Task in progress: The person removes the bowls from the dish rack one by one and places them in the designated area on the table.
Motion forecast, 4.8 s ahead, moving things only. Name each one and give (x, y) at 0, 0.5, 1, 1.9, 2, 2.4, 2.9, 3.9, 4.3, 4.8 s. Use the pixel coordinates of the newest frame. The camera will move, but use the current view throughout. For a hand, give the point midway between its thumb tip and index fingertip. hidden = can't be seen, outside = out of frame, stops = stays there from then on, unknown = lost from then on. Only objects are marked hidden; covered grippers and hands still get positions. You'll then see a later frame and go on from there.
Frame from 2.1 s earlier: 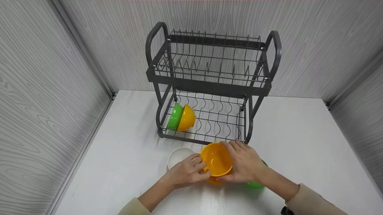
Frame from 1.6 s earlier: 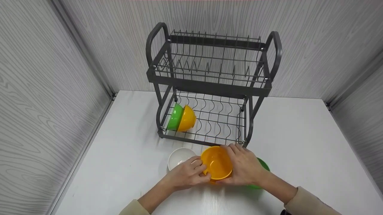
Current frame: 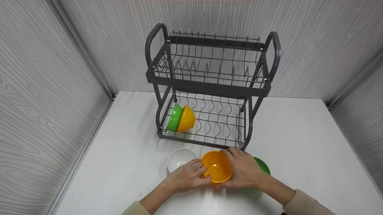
left hand: (205, 172) (206, 173) (201, 168) (176, 143) (174, 141) (170, 137) stops
right hand: (216, 165) (216, 165) (216, 165) (217, 164) (217, 164) (217, 164) (216, 164) (213, 150) (206, 141) (197, 130)

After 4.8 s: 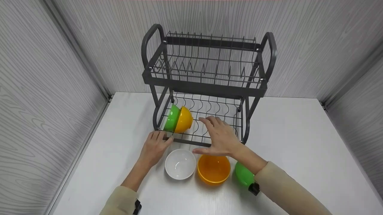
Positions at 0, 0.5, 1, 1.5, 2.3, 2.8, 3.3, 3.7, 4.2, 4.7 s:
right hand: (194, 131) (188, 122) (182, 117) stops

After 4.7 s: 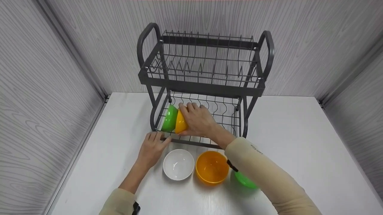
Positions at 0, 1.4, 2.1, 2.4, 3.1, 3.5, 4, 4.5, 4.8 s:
orange plastic bowl: (181, 122) (193, 123) (196, 131) (199, 133) (203, 139) (204, 143) (208, 147) (208, 150) (208, 151)
left hand: (164, 136) (163, 136) (164, 136) (164, 135) (164, 135) (165, 137) (171, 142) (186, 154) (194, 162)
right hand: (177, 117) (188, 119) (192, 127) (195, 129) (199, 136) (201, 139) (204, 143) (205, 146) (205, 147)

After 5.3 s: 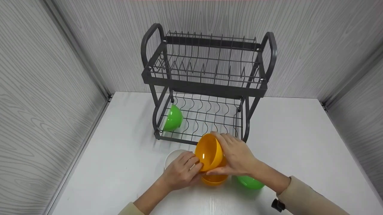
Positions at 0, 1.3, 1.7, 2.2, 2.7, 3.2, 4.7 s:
orange plastic bowl: (209, 152) (211, 153) (212, 154) (212, 157) (213, 159) (214, 162) (214, 166)
left hand: (200, 164) (201, 162) (201, 163) (202, 166) (203, 169) (204, 171) (205, 174)
right hand: (206, 149) (210, 150) (210, 151) (213, 154) (213, 156) (214, 160) (215, 163)

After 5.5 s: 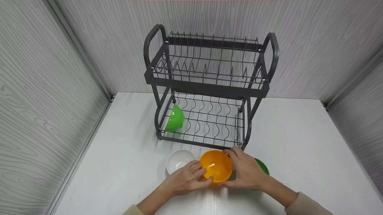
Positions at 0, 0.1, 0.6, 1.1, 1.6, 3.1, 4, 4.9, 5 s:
left hand: (206, 174) (206, 174) (201, 168) (185, 154) (174, 143) (166, 135) stops
right hand: (217, 163) (217, 163) (217, 164) (217, 164) (217, 164) (217, 164) (217, 164) (213, 149) (210, 147)

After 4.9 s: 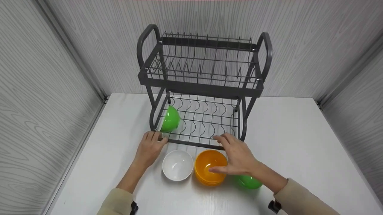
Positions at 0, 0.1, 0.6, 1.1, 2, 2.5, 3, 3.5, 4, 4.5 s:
right hand: (208, 149) (206, 147) (195, 136) (185, 129) (170, 115) (165, 112) stops

